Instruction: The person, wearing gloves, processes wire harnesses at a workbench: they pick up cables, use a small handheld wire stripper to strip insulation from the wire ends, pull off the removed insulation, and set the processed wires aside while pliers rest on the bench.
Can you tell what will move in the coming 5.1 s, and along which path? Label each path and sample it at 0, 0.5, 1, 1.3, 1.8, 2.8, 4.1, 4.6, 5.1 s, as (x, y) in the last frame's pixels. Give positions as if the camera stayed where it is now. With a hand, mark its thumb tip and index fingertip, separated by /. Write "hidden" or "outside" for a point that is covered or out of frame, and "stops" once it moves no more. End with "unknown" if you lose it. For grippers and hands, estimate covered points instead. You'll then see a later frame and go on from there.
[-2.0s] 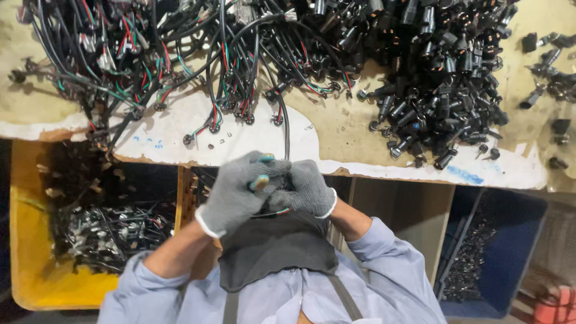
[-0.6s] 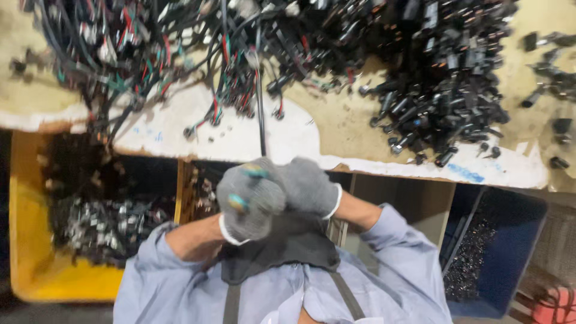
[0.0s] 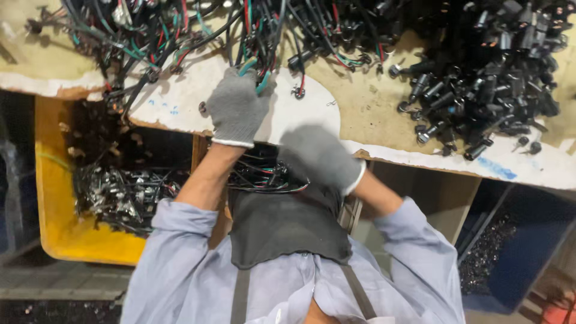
teal and yellow handled pliers: (255, 76) (251, 109) (275, 109) (246, 132) (284, 140) (253, 86) (274, 136) (249, 168) (210, 91)
black wire harness: hidden (294, 71) (298, 66) (301, 92) (321, 112) (268, 175) hidden hidden hidden
black wire harness: hidden hidden hidden hidden hidden hidden (303, 115) (265, 117) (242, 170)
black key switch barrel: hidden (312, 53) (330, 137) (323, 157) (318, 165) hidden hidden hidden hidden
left hand: (272, 83)/(254, 81) (268, 123)/(264, 118) (287, 125)/(278, 105) (278, 151)/(279, 122) (307, 160)/(311, 133) (266, 94)/(259, 91) (296, 151)/(301, 134) (277, 194)/(286, 193) (232, 101)/(220, 96)
right hand: (286, 157)/(288, 148) (314, 64)/(313, 47) (314, 131)/(326, 121) (311, 159)/(320, 152) (304, 191)/(314, 147) (304, 170)/(312, 140) (286, 178)/(285, 137) (277, 183)/(271, 154) (278, 210)/(272, 193)

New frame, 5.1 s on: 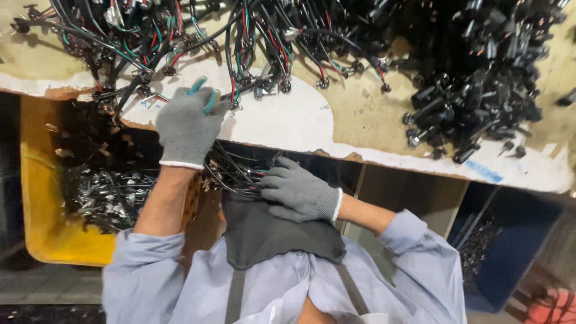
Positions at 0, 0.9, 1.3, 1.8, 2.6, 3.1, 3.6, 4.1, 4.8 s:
teal and yellow handled pliers: (203, 94) (227, 90) (223, 92) (212, 95) (235, 58) (283, 110) (247, 107) (252, 137) (270, 139)
black wire harness: hidden hidden hidden hidden hidden hidden (256, 61) (281, 116) (294, 110)
pile of black key switch barrels: (481, 76) (484, 93) (462, 65) (446, 58) (450, 54) stops
black key switch barrel: hidden hidden hidden hidden hidden (334, 135) (344, 125) (295, 156) (300, 158)
left hand: (226, 104)/(213, 99) (240, 97)/(234, 93) (237, 102)/(232, 99) (224, 97)/(215, 88) (261, 84)/(250, 88) (291, 126)/(278, 111) (250, 117)/(253, 109) (272, 153)/(275, 134) (278, 153)/(285, 140)
right hand: (271, 212)/(266, 195) (456, 95)/(492, 91) (360, 53)/(401, 34) (332, 98)/(349, 85) (361, 121)/(344, 125) (320, 134)/(332, 126) (329, 121)/(342, 110) (278, 172)/(287, 144) (281, 173)/(286, 143)

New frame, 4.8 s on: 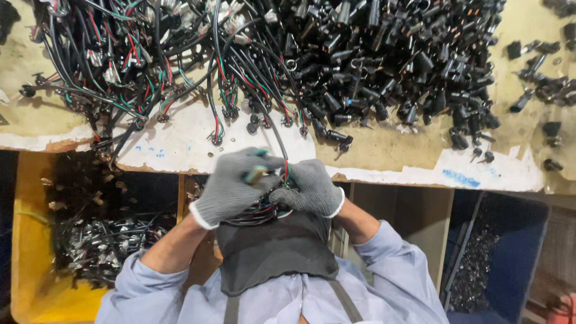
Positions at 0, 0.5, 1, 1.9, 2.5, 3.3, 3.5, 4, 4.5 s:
teal and yellow handled pliers: (257, 167) (295, 290) (203, 131) (248, 162) (229, 177) (265, 161) (186, 142) (254, 193) (224, 152)
black wire harness: (278, 140) (240, 185) (250, 206) hidden hidden hidden hidden hidden hidden
black wire harness: hidden hidden (210, 95) (242, 145) (261, 156) (235, 147) (256, 150) hidden hidden
left hand: (266, 179)/(272, 166) (286, 249)/(291, 228) (212, 144)/(212, 134) (275, 179)/(278, 157) (264, 186)/(259, 182) (278, 180)/(272, 176) (243, 179)/(251, 183) (276, 230)/(267, 205) (241, 160)/(238, 154)
right hand: (271, 199)/(273, 170) (274, 232)/(267, 214) (313, 133)/(328, 128) (272, 211)/(272, 173) (275, 220)/(283, 189) (270, 204)/(278, 184) (267, 196)/(279, 185) (269, 240)/(264, 213) (307, 132)/(318, 121)

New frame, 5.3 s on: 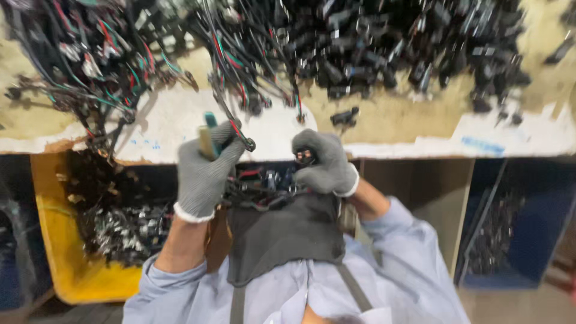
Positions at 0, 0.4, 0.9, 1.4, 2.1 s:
teal and yellow handled pliers: (208, 135) (251, 144) (226, 155) (246, 273) (285, 304)
black wire harness: (221, 97) (258, 119) (269, 119) (237, 175) (241, 165)
black key switch barrel: (305, 157) (282, 174) (293, 169) hidden hidden
left hand: (246, 143)/(244, 127) (276, 159)/(276, 143) (247, 158)/(251, 153) (269, 260)/(276, 252) (301, 275)/(306, 252)
right hand: (298, 158)/(299, 141) (273, 201)/(264, 155) (272, 188)/(280, 159) (271, 210)/(273, 191) (270, 217)/(265, 192)

